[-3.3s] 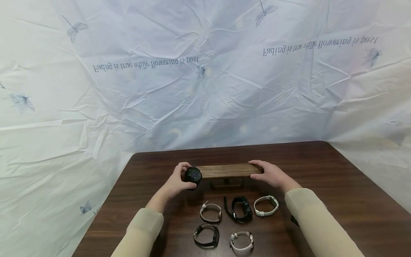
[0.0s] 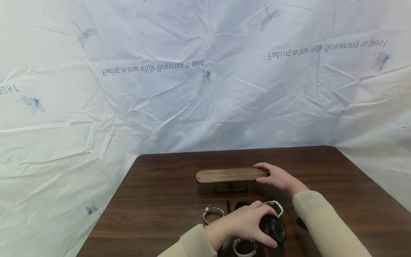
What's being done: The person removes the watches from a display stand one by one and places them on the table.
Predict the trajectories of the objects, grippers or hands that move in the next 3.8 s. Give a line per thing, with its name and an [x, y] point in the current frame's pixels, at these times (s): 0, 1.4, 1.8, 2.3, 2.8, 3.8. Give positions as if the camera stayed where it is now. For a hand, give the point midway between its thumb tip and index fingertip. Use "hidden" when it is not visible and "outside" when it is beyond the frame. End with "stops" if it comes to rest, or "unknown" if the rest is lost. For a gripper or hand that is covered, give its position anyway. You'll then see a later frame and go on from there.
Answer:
black round-faced sports watch: [273, 228] [277, 241] [278, 243] [278, 244] [275, 241] [275, 241]
left hand: [279, 231] [284, 245] [286, 247] [287, 248] [286, 239] unknown

